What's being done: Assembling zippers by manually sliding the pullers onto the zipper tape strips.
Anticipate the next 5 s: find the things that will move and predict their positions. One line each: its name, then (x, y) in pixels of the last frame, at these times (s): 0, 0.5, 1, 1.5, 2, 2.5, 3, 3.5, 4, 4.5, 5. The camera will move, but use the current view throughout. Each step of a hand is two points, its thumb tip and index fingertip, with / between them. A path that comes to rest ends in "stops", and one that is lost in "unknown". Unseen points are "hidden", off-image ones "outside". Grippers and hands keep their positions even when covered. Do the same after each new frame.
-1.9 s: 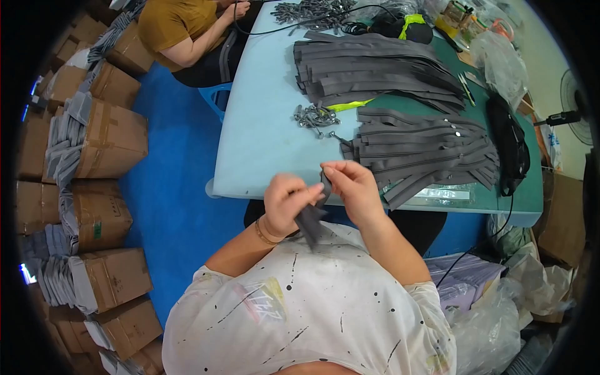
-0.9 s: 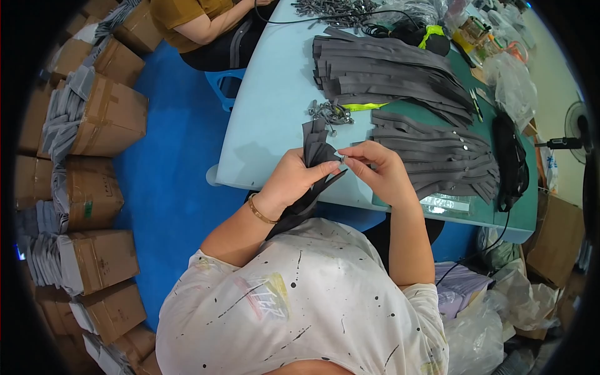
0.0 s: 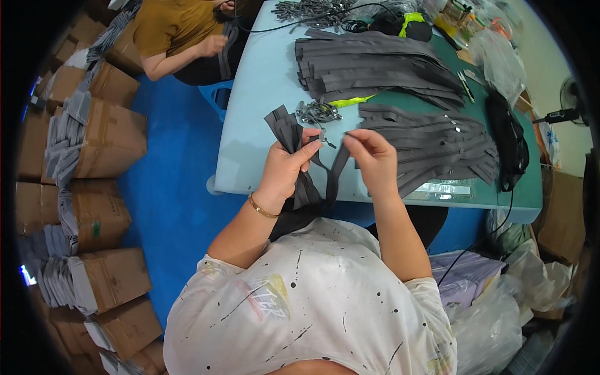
bunch of grey zipper tapes: (303, 186) (303, 190) (302, 191) (302, 191) (304, 191) (305, 191) (306, 194) stops
grey zipper strip: (332, 183) (326, 191) (321, 190) (323, 189) (324, 187) (324, 186) (321, 189) stops
metal zipper slider: (323, 138) (329, 150) (330, 152) (331, 154) (332, 152) (331, 152) (329, 157) stops
left hand: (318, 144)/(317, 133) (324, 156)/(323, 147) (325, 159)/(324, 147) (326, 159)/(321, 155) (326, 158)/(320, 155) (328, 165)/(326, 165) (325, 166)/(325, 164) (327, 167)/(324, 169) (324, 168)/(323, 170) (324, 167)/(324, 168) (325, 166)/(324, 166)
right hand: (346, 140)/(348, 134) (333, 157)/(333, 158) (335, 160)/(335, 152) (335, 163)/(329, 149) (335, 161)/(330, 147) (335, 160)/(331, 146) (334, 163)/(329, 151) (332, 163)/(331, 156) (331, 165)/(331, 157) stops

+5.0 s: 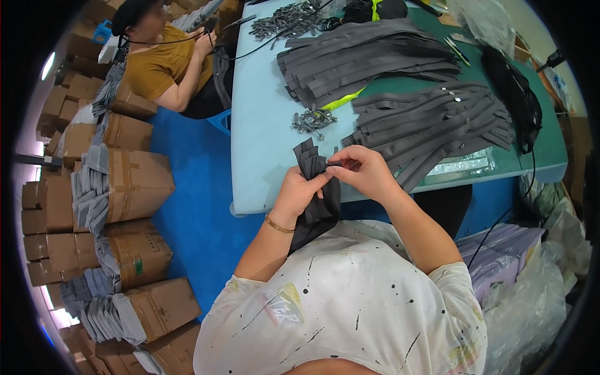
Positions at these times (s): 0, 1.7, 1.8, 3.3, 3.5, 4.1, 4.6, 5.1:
bunch of grey zipper tapes: (319, 204) (316, 206) (314, 207) (310, 177) stops
grey zipper strip: (332, 196) (390, 89) stops
metal zipper slider: (330, 163) (407, 81) stops
left hand: (331, 171)/(331, 171) (323, 168)/(321, 159) (324, 172)/(322, 160) (323, 149)/(322, 150) (325, 154)/(325, 154) (327, 159)/(325, 155) (325, 156)/(323, 154) (318, 154)/(317, 152)
right hand: (333, 171)/(332, 163) (338, 162)/(335, 154) (335, 166)/(332, 157) (334, 149)/(331, 140) (337, 153)/(334, 143) (341, 155)/(328, 145) (333, 152)/(323, 143) (329, 153)/(322, 139)

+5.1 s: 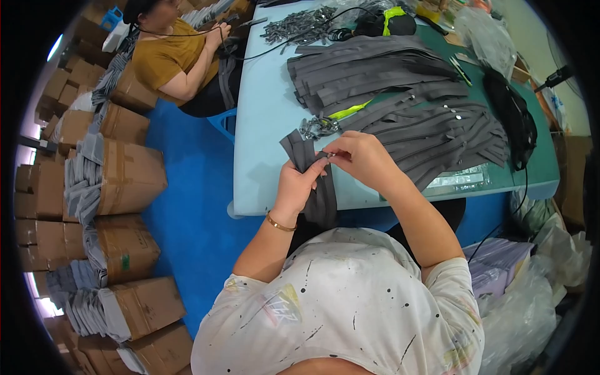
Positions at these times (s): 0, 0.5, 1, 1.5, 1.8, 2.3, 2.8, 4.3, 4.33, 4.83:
bunch of grey zipper tapes: (315, 187) (305, 179) (304, 180) (304, 183) (306, 184) (306, 184) (308, 185) (317, 188) stops
metal zipper slider: (330, 155) (310, 141) (309, 138) (312, 146) (317, 148) (324, 152) (327, 153) (332, 152) stops
left hand: (323, 161)/(321, 159) (305, 147)/(307, 138) (306, 144)/(309, 133) (307, 146)/(312, 140) (313, 152)/(314, 143) (321, 157)/(317, 156) (324, 159)/(320, 157) (333, 163)/(330, 167) stops
right hand: (334, 160)/(329, 147) (326, 149)/(326, 135) (317, 149)/(317, 143) (320, 157)/(325, 158) (324, 158)/(329, 158) (331, 160)/(324, 146) (334, 159)/(326, 147) (337, 159)/(330, 146) (337, 159)/(330, 146) (336, 162)/(329, 152)

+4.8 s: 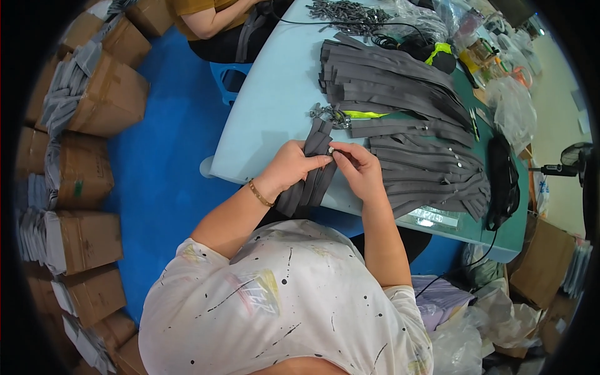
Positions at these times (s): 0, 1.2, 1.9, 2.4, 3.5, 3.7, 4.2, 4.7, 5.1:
bunch of grey zipper tapes: (302, 178) (344, 186) (339, 161) (327, 163) (315, 182) (314, 181) (319, 200) (294, 170) (299, 165)
grey zipper strip: (410, 127) (410, 127) (410, 123) (425, 141) hidden hidden hidden hidden hidden
grey zipper strip: (318, 184) (377, 185) hidden hidden hidden hidden hidden hidden hidden
grey zipper strip: hidden hidden hidden hidden (332, 187) (333, 190) (332, 186) (301, 186) (306, 176)
left hand: (329, 159)/(325, 161) (390, 178)/(382, 169) (376, 125)/(374, 119) (369, 122)/(364, 122) (338, 159)/(347, 174) (341, 179)/(347, 182) (324, 186)/(323, 179) (312, 140)/(313, 145) (324, 147)/(326, 145)
right hand: (334, 157)/(331, 145) (420, 162)/(421, 164) (454, 137)/(452, 134) (483, 179)/(484, 174) (365, 168)/(367, 163) (356, 171)/(358, 165) (336, 181)/(334, 170) (357, 130)/(360, 122) (365, 126)/(357, 122)

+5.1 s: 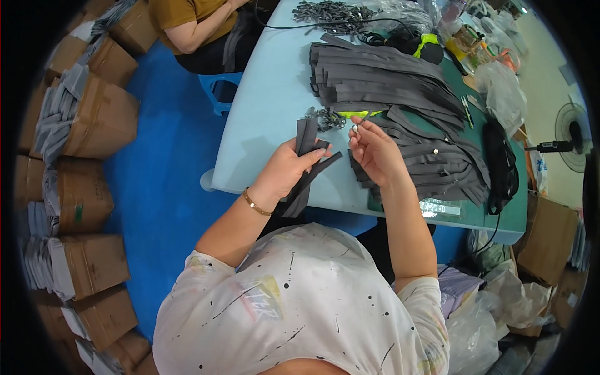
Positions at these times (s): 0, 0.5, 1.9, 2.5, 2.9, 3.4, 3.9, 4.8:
bunch of grey zipper tapes: (300, 171) (304, 170) (304, 165) (303, 170) (306, 178) (308, 178) (310, 178) (313, 181)
grey zipper strip: (308, 181) (313, 184) (314, 184) (326, 188) stops
metal zipper slider: (355, 128) (336, 146) (333, 142) (328, 146) (332, 157) (340, 155) (341, 155) (342, 160)
left hand: (323, 150)/(325, 148) (331, 156)/(332, 155) (326, 149)/(326, 136) (323, 149)/(327, 139) (326, 162)/(329, 152) (331, 163)/(327, 158) (333, 161)/(330, 158) (337, 170)/(334, 170)
right hand: (361, 126)/(354, 123) (345, 145)/(345, 142) (333, 157)/(337, 152) (334, 155)/(333, 155) (336, 164)/(338, 166) (346, 167)/(345, 149) stops

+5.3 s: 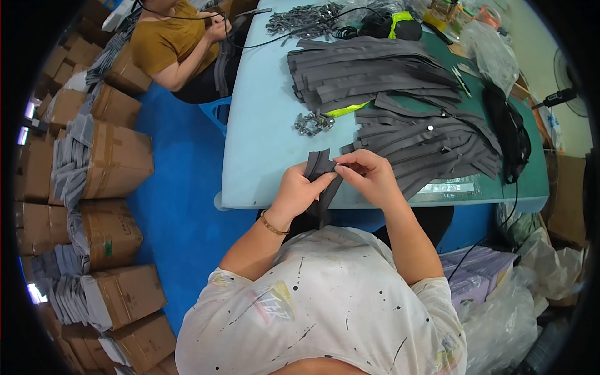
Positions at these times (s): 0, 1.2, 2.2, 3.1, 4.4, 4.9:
bunch of grey zipper tapes: (315, 187) (338, 205) (304, 195) (304, 188) stops
grey zipper strip: (327, 195) (451, 130) hidden hidden hidden hidden
metal zipper slider: hidden hidden hidden (329, 119) (320, 144) (321, 141)
left hand: (333, 175)/(332, 175) (419, 136)/(415, 124) (310, 177)/(314, 168) (303, 154)/(308, 150) (313, 151)/(316, 147) (319, 161)/(319, 155)
right hand: (340, 171)/(337, 160) (506, 130)/(505, 129) (319, 178)/(319, 180) (335, 128)/(336, 121) (325, 144)/(319, 137) (333, 151)/(328, 147)

